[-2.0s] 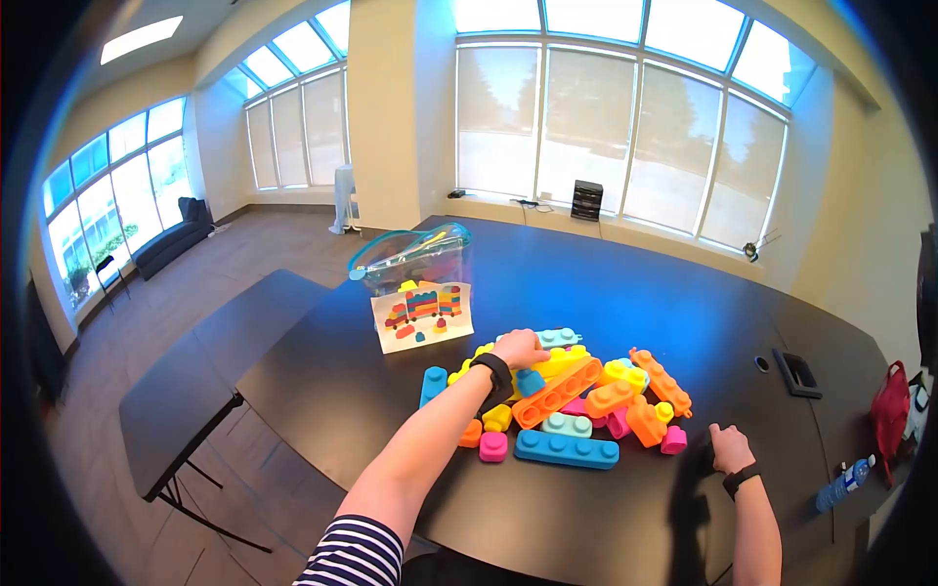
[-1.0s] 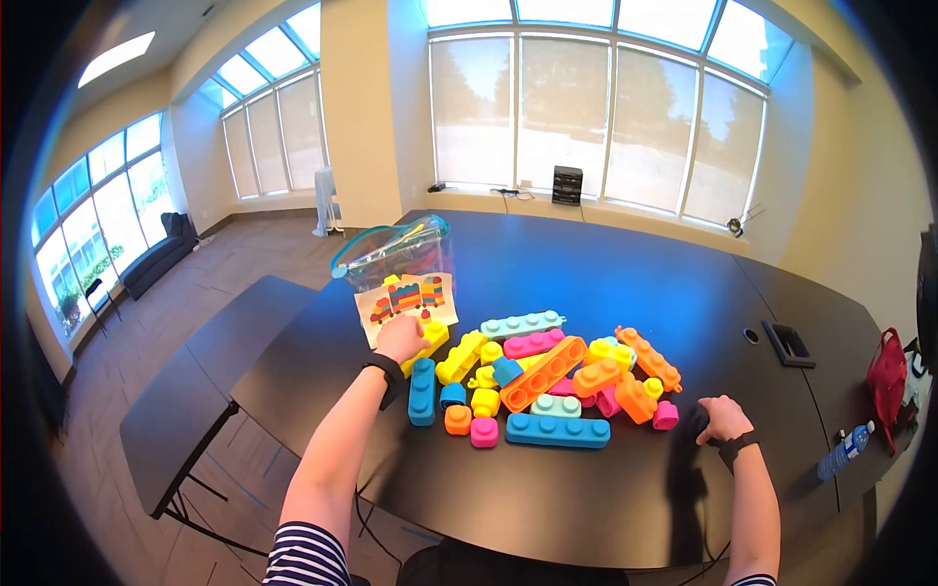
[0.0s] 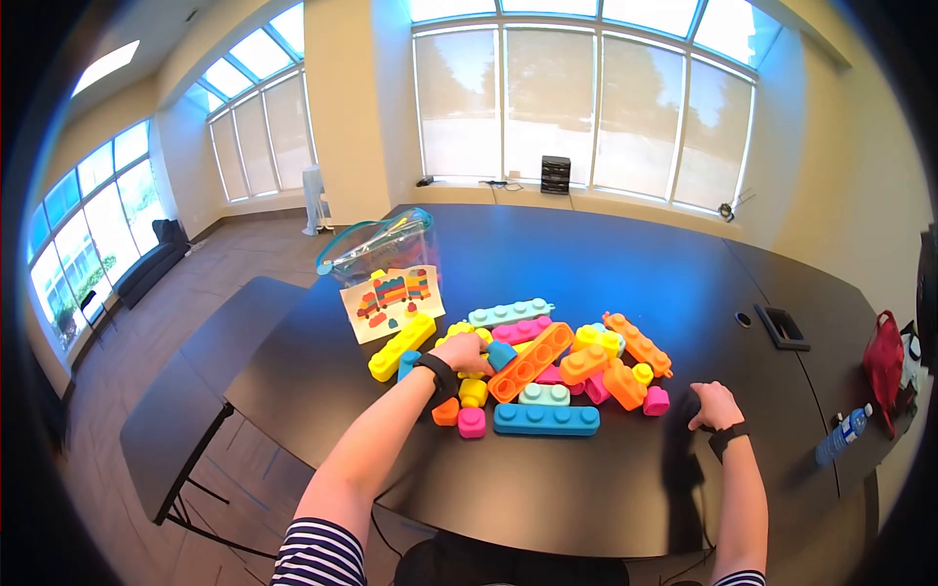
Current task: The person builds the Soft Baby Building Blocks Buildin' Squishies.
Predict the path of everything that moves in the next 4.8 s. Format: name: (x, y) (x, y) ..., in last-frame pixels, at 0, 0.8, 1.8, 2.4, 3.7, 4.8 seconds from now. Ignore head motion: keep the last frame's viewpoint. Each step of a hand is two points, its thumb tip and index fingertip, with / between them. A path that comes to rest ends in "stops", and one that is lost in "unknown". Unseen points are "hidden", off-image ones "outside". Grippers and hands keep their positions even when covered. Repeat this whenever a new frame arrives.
yellow wheeled base: (516, 349) (487, 313) (539, 464) (525, 463) stops
pink single-stud block: (655, 401) (655, 401) (653, 401) (650, 388) (483, 453) (486, 453)
left hand: (495, 378)/(486, 359) (458, 333)/(456, 305) (508, 484)/(511, 442) (484, 487)/(497, 432) (483, 487)/(491, 437) (487, 486)/(494, 439)
right hand: (692, 429)/(696, 392) (691, 429)/(696, 394) (647, 400)/(655, 388) (641, 403)/(649, 372) (521, 435)/(518, 398) (623, 339)/(643, 326)

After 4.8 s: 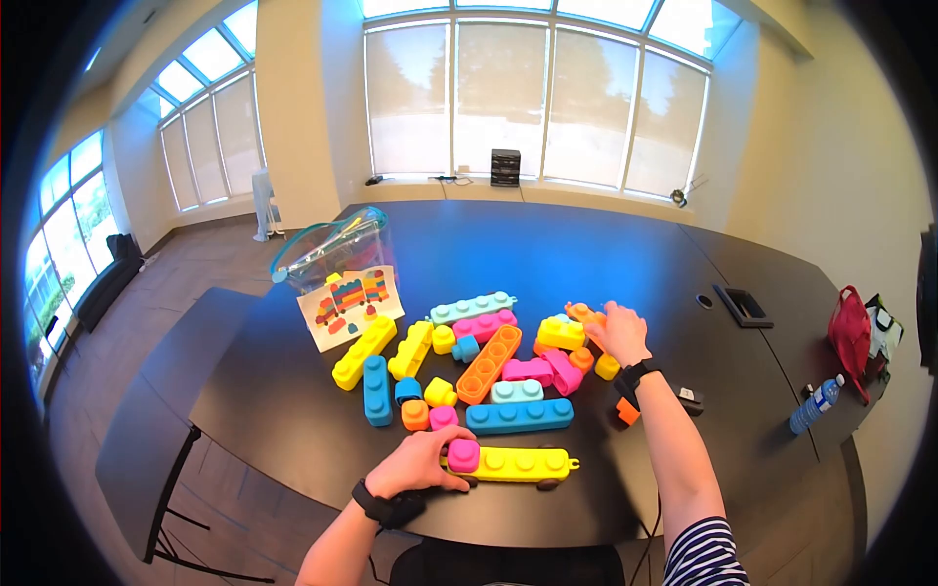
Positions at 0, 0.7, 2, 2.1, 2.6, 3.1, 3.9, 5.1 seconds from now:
pink three-stud block: (485, 325) (473, 329) (519, 455) (519, 456) (522, 456) (524, 455) stops
yellow single-stud block: (440, 393) (440, 393) (440, 393) (440, 393) (440, 393) (443, 393) (501, 445) (493, 450)
left hand: (470, 488)/(470, 440) (473, 487)/(475, 440) (479, 489)/(478, 438) (479, 489)/(477, 438) (461, 475)/(467, 429) (428, 400)/(451, 382) (496, 465)/(496, 424) (497, 475)/(496, 430)
right hand: (588, 328)/(607, 314) (493, 338)/(477, 318) (525, 474)/(519, 440) (524, 474)/(517, 442) (526, 474)/(520, 443) (529, 474)/(524, 443) (527, 475)/(523, 440) (541, 401)/(533, 378)

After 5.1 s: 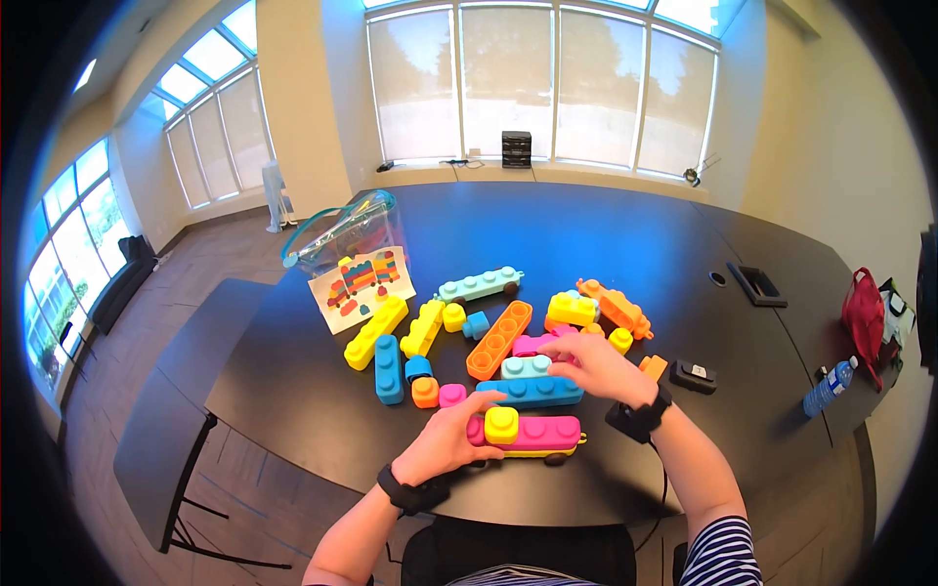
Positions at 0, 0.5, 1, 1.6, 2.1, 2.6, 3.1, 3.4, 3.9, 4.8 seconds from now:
pink three-stud block: (539, 432) (539, 431) (540, 432) (531, 445) (525, 446) (526, 447) (532, 447) (530, 446) (530, 446) (544, 446)
light blue two-stud block: (525, 368) (524, 367) (549, 369) (548, 425) (542, 425) (543, 425) (549, 425) (550, 425) (550, 425) (561, 423)
orange two-stud block: (652, 368) (652, 368) (652, 368) (652, 368) (652, 368) (646, 381) (642, 382) (619, 385) (618, 382) (634, 386)
orange single-stud block: (425, 391) (425, 391) (425, 391) (425, 391) (425, 391) (425, 391) (425, 391) (425, 391) (421, 389) (534, 418)
left hand: (506, 451)/(504, 405) (498, 451)/(495, 412) (504, 452)/(499, 406) (502, 448)/(500, 405) (495, 448)/(493, 406) (494, 449)/(491, 408) (498, 451)/(496, 408) (441, 406)/(434, 371) (425, 404)/(417, 375) (538, 444)/(552, 398)
right hand: (549, 376)/(541, 352) (545, 371)/(541, 356) (571, 379)/(568, 357) (565, 432)/(543, 409) (560, 443)/(538, 406) (648, 392)/(636, 363) (639, 399)/(649, 370) (620, 395)/(620, 368) (589, 405)/(590, 371) (552, 447)/(547, 398)

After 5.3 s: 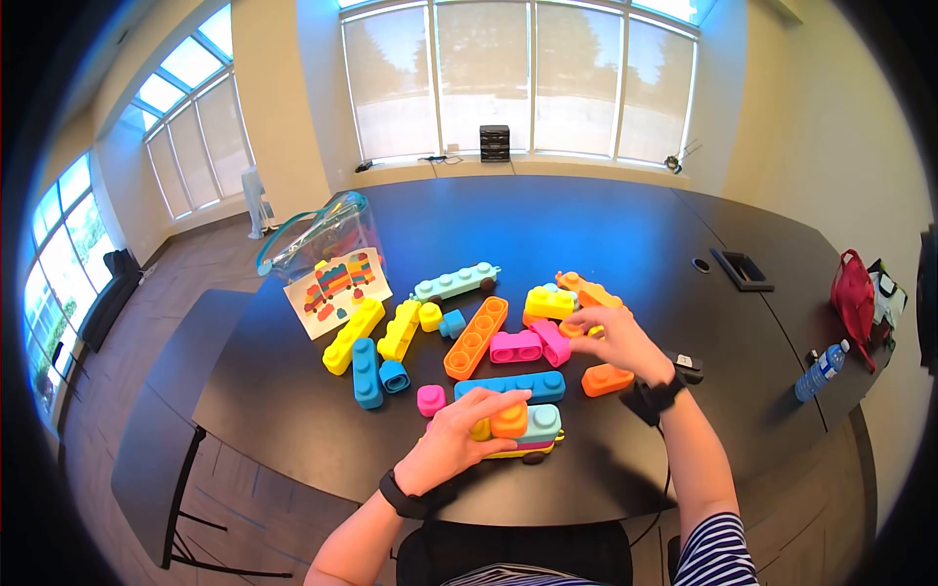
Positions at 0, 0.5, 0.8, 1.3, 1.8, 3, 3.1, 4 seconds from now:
yellow wheeled base: (509, 453) (507, 456) (504, 457) (501, 454) (500, 455) (487, 456) (487, 457) (431, 464)
pink three-stud block: (532, 444) (531, 446) (517, 448) (513, 446) (512, 447) hidden hidden (436, 456)
yellow single-stud block: (481, 429) (479, 429) (471, 428) (474, 427) (475, 427) (454, 435) (454, 436) (387, 443)
light blue two-stud block: (539, 422) (539, 423) (538, 424) (525, 437) (525, 438) hidden hidden hidden
orange single-stud block: (509, 419) (508, 420) (508, 419) (511, 417) (512, 416) (489, 425) (489, 424) (416, 427)
orange single-stud block: (572, 328) (568, 324) (581, 322) (549, 413) (550, 414) (528, 418) (529, 417) (454, 420)
light blue wheeled base: (456, 281) (456, 281) (456, 281) (456, 281) (456, 281) (461, 298) (469, 304) (490, 308)
left hand: (514, 446)/(527, 393) (511, 449)/(526, 393) (485, 459)/(463, 358) (466, 465)/(454, 420) (470, 462)/(462, 421) (456, 466)/(446, 429) (456, 466)/(445, 428) (403, 474)/(384, 441)
right hand: (572, 346)/(567, 323) (568, 335)/(566, 322) (579, 334)/(577, 307) (551, 428)/(536, 394) (543, 440)/(536, 401) (484, 305)/(459, 290) (492, 308)/(467, 295) (376, 337)/(340, 335)

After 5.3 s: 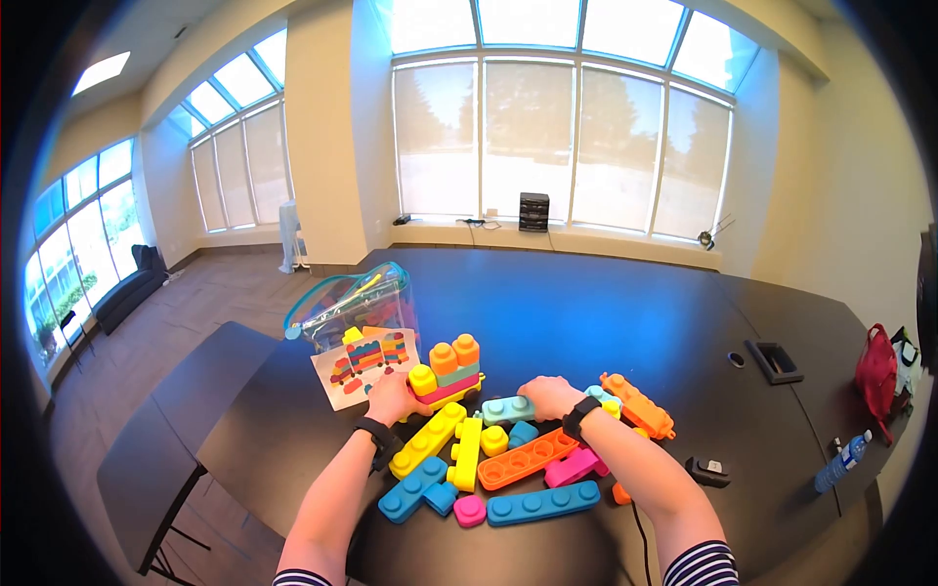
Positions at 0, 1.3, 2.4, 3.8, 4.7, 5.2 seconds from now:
light blue wheeled base: (520, 407) (544, 553) (537, 561) (538, 571) (538, 573) (556, 571)
long orange four-stud block: (529, 459) (525, 469) (544, 538) (541, 554) (542, 555) (560, 554)
left hand: (430, 413)/(413, 387) (502, 581)/(496, 532) (498, 576)/(495, 527) (505, 572)/(507, 532) (495, 576)/(503, 529) (453, 514)/(446, 486)
right hand: (539, 408)/(524, 400) (544, 494)/(530, 467) (584, 554)/(590, 530) (582, 568)/(581, 548) (583, 567)/(581, 549) (600, 566)/(600, 547)

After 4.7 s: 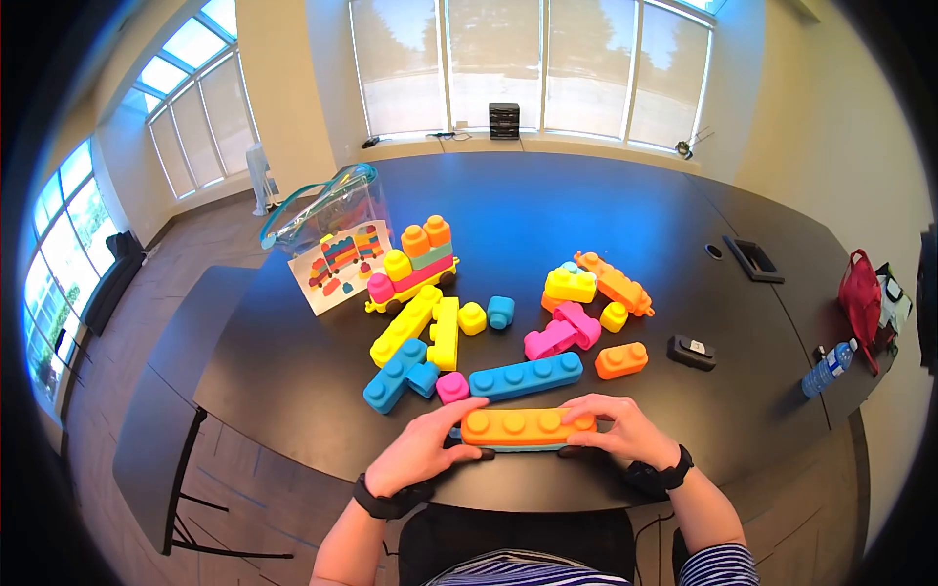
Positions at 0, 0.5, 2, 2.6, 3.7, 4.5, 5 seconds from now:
blue single-stud block: (422, 378) (425, 376) (485, 418) (470, 418) stops
yellow three-stud block: (444, 333) (444, 333) (444, 333) (444, 333) (543, 399) (531, 418) (532, 419)
left hand: (482, 454)/(485, 400) (436, 394)/(425, 363) (493, 441)/(492, 396) (478, 442)/(480, 393) stops
right hand: (570, 440)/(567, 419) (588, 439)/(586, 417) (577, 440)/(574, 418) (495, 340)/(466, 326) (544, 425)/(547, 386) (538, 439)/(531, 416) (542, 438)/(537, 404)

